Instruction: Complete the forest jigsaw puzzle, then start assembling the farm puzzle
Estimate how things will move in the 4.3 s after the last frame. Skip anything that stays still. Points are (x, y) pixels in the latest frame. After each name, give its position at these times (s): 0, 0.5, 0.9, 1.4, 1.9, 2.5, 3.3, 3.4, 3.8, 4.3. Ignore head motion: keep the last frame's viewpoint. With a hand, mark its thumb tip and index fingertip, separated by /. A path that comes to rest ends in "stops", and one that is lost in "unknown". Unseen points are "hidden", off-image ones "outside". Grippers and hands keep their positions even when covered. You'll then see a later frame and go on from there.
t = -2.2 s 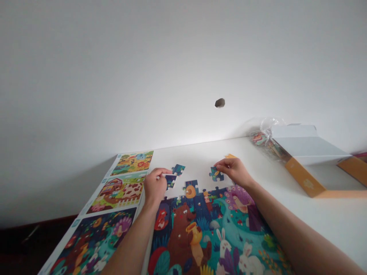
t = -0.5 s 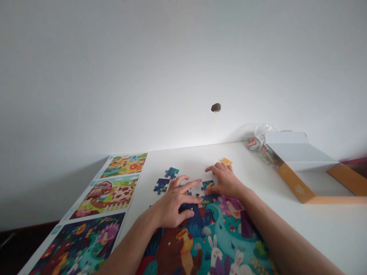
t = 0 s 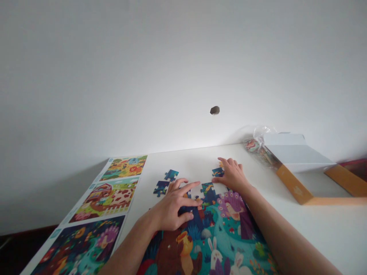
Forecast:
teal and navy puzzle piece: (171, 175) (171, 175) (172, 176) (189, 182) (193, 187) (198, 184) (196, 189) (197, 188) (195, 189) (195, 191)
left hand: (189, 216)/(202, 205) (157, 175)/(157, 177) (171, 181)/(167, 174) (182, 180)/(181, 182) (185, 185)/(188, 176) (185, 184)/(189, 178) (183, 186)/(189, 185) (183, 186)/(189, 187) (186, 190)/(191, 186) (191, 196)/(193, 189)
right hand: (213, 179)/(218, 159) (217, 174)/(220, 167) (214, 172)/(217, 169) (200, 182)/(198, 182) (201, 185)/(195, 182) (204, 178)/(197, 177) (201, 185)/(197, 183) (201, 184)/(197, 182) (201, 186)/(197, 183) (199, 190)/(197, 185)

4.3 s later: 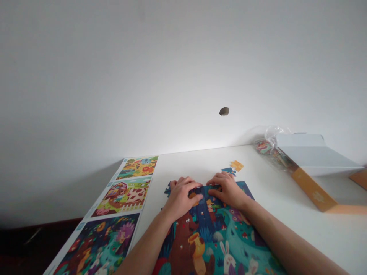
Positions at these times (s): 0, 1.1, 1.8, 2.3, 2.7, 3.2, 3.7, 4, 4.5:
blue puzzle piece with yellow specks: (229, 171) (227, 173) (229, 172) (229, 167) (226, 180) (229, 185) (230, 188) (233, 187) (233, 187)
right hand: (210, 191)/(207, 186) (230, 169)/(239, 166) (226, 175)/(233, 170) (231, 172)/(227, 161) (229, 178)/(224, 173) (230, 184)/(227, 181) (226, 188)/(227, 180) (226, 194)/(224, 175) (241, 181)/(238, 166)

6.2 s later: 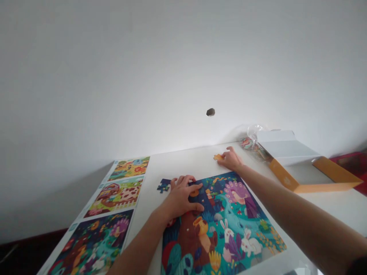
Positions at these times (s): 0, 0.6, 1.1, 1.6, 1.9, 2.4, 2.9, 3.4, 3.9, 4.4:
dark blue puzzle piece with flowers: (164, 186) (167, 184) (168, 184) (168, 184) (169, 183) (177, 182) (174, 184) (175, 184) (181, 188) (182, 188)
navy corner puzzle piece with yellow back: (218, 158) (194, 165) (181, 180) (190, 174) (191, 177) (193, 175) stops
left hand: (201, 206)/(201, 185) (167, 175)/(166, 177) (183, 181)/(182, 180) (164, 180)/(172, 178) (161, 187)/(168, 179) (173, 182)/(174, 179) (169, 180)/(172, 178) (171, 179)/(172, 179) (178, 185)/(179, 183) (182, 190)/(182, 184)
right hand: (218, 161)/(221, 159) (200, 167)/(199, 166) (186, 182)/(186, 183) (190, 171)/(193, 173) (192, 172)/(194, 175) (193, 170)/(195, 173) (194, 170)/(192, 172) (195, 171)/(191, 169) stops

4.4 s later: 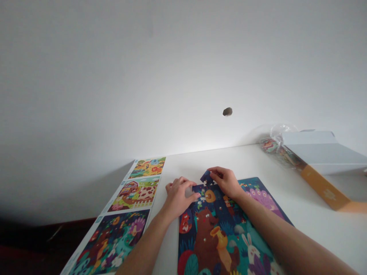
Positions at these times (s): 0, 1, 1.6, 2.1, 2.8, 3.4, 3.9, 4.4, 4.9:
navy corner puzzle piece with yellow back: (207, 177) (207, 177) (206, 178) (207, 178) (188, 183) (186, 187) (187, 194) (186, 196) hidden
left hand: (198, 194)/(197, 187) (197, 190)/(197, 187) (202, 198)/(204, 193) (194, 192)/(199, 186) (185, 182)/(185, 179) (183, 185)/(185, 177) (188, 191)/(191, 191) (189, 190)/(186, 190) (207, 202)/(206, 180)
right hand: (211, 174)/(208, 172) (211, 174)/(207, 172) (211, 174)/(207, 172) (211, 174)/(207, 172) (206, 181)/(203, 180) stops

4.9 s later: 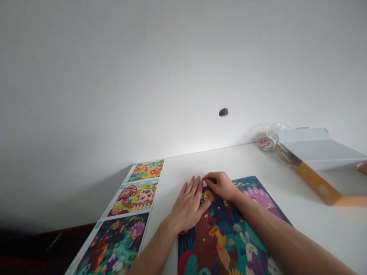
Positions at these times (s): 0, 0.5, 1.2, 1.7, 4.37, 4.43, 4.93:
clear plastic bags of puzzle pieces: (271, 143) (271, 143) (271, 143) (271, 143) (271, 143) (271, 143) (258, 154)
left hand: (206, 203)/(204, 181) (207, 200)/(205, 181) (223, 223)/(217, 198) (222, 212)/(214, 191) outside/(209, 263) outside/(217, 250) (217, 265)/(222, 241)
right hand: (206, 181)/(202, 181) (208, 189)/(205, 183) (236, 214)/(232, 193) (269, 221)/(254, 197) (239, 193)/(244, 182) (243, 179)/(250, 168) (238, 148)/(255, 140)

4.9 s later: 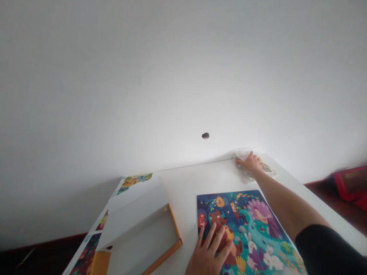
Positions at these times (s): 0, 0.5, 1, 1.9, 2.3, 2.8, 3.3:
forest jigsaw puzzle: (241, 230) (241, 230) (241, 230) (262, 207) (274, 201) (265, 176) (261, 171)
clear plastic bags of puzzle pieces: (255, 166) (235, 170) (208, 175) (206, 173) stops
left hand: (229, 263)/(233, 242) (227, 257)/(233, 243) outside/(234, 241) (239, 223)/(235, 202) (224, 206)/(214, 191) stops

